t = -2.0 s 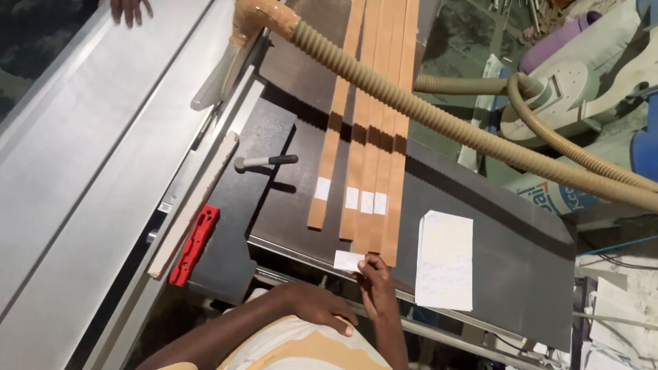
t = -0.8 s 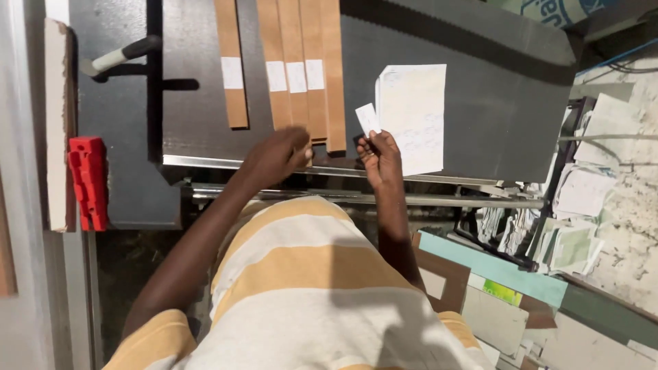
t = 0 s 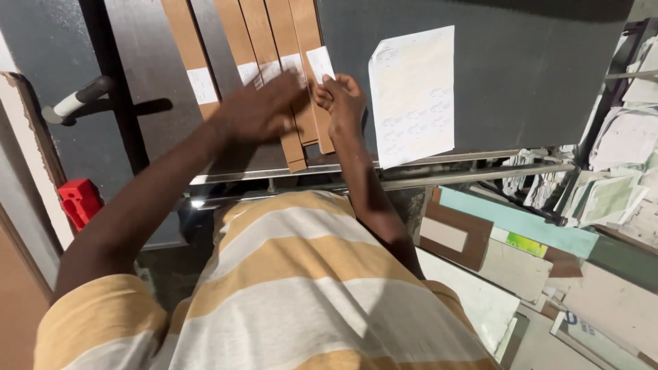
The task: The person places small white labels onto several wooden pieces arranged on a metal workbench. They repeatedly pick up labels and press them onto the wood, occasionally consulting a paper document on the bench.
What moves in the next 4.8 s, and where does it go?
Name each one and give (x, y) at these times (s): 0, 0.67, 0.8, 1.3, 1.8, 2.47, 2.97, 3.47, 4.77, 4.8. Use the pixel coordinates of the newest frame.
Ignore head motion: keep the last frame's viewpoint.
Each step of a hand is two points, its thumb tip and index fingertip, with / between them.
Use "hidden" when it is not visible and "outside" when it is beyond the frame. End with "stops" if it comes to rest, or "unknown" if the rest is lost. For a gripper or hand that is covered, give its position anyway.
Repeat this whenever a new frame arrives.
small white label: (320, 64) (312, 65) (311, 66) (311, 69) (313, 74) (302, 69) stops
left hand: (295, 128)/(301, 79) (302, 88)/(316, 41) (304, 90)/(318, 43) (302, 98)/(322, 47) (302, 112)/(326, 69) (316, 117)/(327, 73) (329, 89)/(313, 38) (325, 82)/(304, 47) (430, 84)/(445, 73) (430, 85)/(444, 74)
right hand: (324, 70)/(328, 73) (315, 65)/(320, 69) (314, 66)/(319, 70) (314, 68)/(320, 72) (351, 122)/(350, 122) (357, 143)/(354, 142) (363, 147)/(358, 144) (452, 93)/(419, 71) (433, 105)/(453, 86) (433, 106)/(452, 86)

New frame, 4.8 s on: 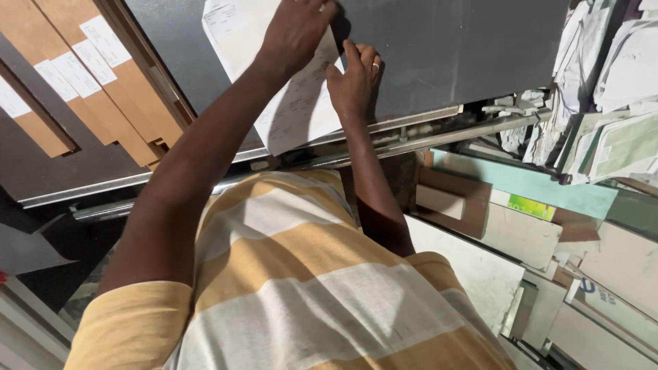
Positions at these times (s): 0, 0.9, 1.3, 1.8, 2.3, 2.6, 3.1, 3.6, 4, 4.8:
small white label: hidden (314, 55) (314, 55) (314, 55) (314, 55) (314, 55) (312, 58) (334, 59) (290, 97) (204, 139)
left hand: (318, 30)/(331, 9) (303, 97)/(305, 61) (304, 97)/(304, 59) (306, 98)/(299, 55) (308, 98)/(299, 53) (310, 98)/(298, 47) (311, 99)/(290, 37) (307, 97)/(296, 48) (236, 182)/(234, 159) (141, 80)/(100, 5)
right hand: (328, 58)/(343, 25) (324, 50)/(316, 22) (322, 50)/(321, 38) (327, 43)/(321, 36) (323, 38)/(321, 39) (318, 43)/(318, 33) (326, 53)/(313, 37) (346, 65)/(351, 35) (303, 96)/(306, 81) (213, 148)/(220, 137)

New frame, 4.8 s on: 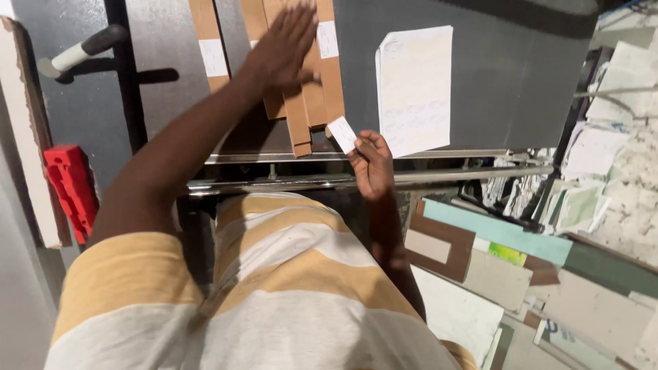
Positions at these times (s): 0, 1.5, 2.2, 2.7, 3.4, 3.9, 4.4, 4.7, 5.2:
small white label: (342, 135) (311, 50) (310, 51) (312, 52) (311, 46) (301, 48) stops
left hand: (323, 76)/(313, 15) (292, 63)/(308, 27) unknown
right hand: (360, 140)/(364, 133) (319, 45)/(331, 46) (320, 48)/(331, 47) (320, 47)/(330, 46) (350, 120)/(354, 118) (350, 123)/(349, 123) (345, 123)/(344, 124) (350, 122)/(349, 121) (434, 111)/(433, 113)

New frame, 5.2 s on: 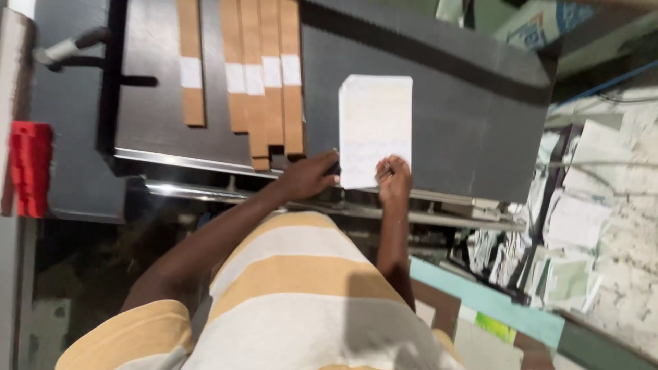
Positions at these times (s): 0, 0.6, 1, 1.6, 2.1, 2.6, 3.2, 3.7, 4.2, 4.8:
small white label: hidden (357, 148) (357, 148) (368, 149) (369, 152) (410, 164) (347, 142) (318, 142) (321, 170) (308, 80)
white sheet of labels: (376, 131) (376, 137) (382, 132) (398, 127) (396, 127) (382, 130) (375, 128) stops
left hand: (338, 180)/(336, 155) (345, 156)/(339, 144) (347, 144)/(342, 138) (366, 143)/(364, 147) (363, 143)/(361, 145) (344, 145)/(338, 140) (161, 52)/(143, 5) (244, 99)/(247, 68) (307, 92)/(314, 46) (254, 178)/(267, 175)
right hand: (392, 149)/(391, 151) (366, 162)/(366, 150) (355, 158)/(352, 145) (361, 141)/(365, 149) (369, 142)/(367, 143) (416, 166)/(412, 164) (357, 139)/(356, 129) (324, 139)/(325, 133) (326, 167)/(322, 166) (308, 80)/(309, 87)

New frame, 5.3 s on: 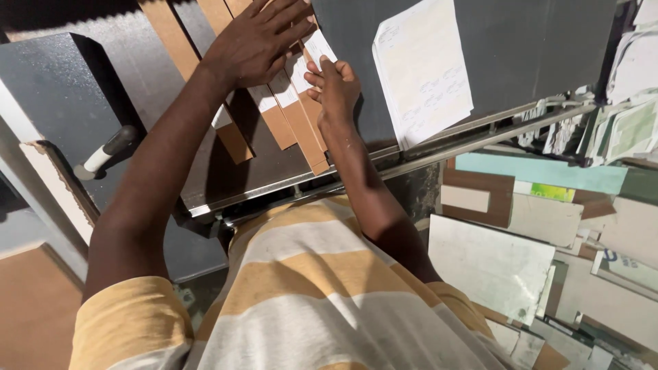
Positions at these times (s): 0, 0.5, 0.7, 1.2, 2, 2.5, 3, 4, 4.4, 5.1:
small white label: (320, 48) (318, 51) (318, 51) (317, 56) (320, 65) (316, 51) stops
white sheet of labels: (423, 70) (423, 70) (423, 70) (423, 70) (423, 70) (423, 70) (423, 70) (423, 70) (423, 92) (428, 82)
left hand: (294, 53)/(312, 20) (287, 67)/(309, 25) (287, 66)/(309, 25) (300, 83)/(315, 25) (309, 110)/(335, 52) (328, 127)/(341, 72) (329, 97)/(319, 26) (364, 95)/(358, 43) (400, 115)/(379, 97) (414, 85)/(388, 75)
right hand: (321, 50)/(320, 59) (319, 53)/(318, 60) (318, 53)/(317, 60) (323, 64)/(319, 68) (349, 61)/(331, 70) (383, 94)/(359, 99) (402, 166)/(383, 166) (409, 142)/(402, 142) (436, 126)/(435, 114) (433, 99)/(433, 78)

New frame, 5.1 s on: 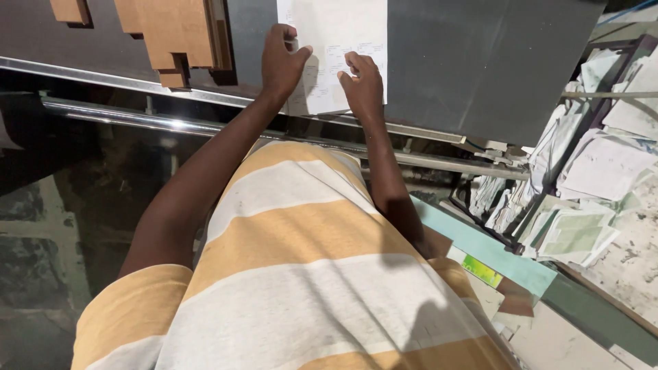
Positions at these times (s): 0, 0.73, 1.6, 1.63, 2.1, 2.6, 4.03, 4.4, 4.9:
small white label: (337, 51) (345, 53) (392, 59) (391, 53) (323, 60) (238, 43) outside outside outside
white sheet of labels: (333, 43) (342, 33) (330, 35) (330, 34) (320, 20) stops
left hand: (318, 41)/(296, 21) (342, 47)/(339, 43) (303, 67)/(284, 41) (300, 71)/(283, 46) (246, 82)/(246, 67) outside outside outside unknown
right hand: (329, 61)/(337, 38) (326, 43)/(330, 47) (395, 65)/(395, 59) (396, 68)/(395, 61) (330, 59)/(339, 43) (255, 65)/(255, 62) outside stops

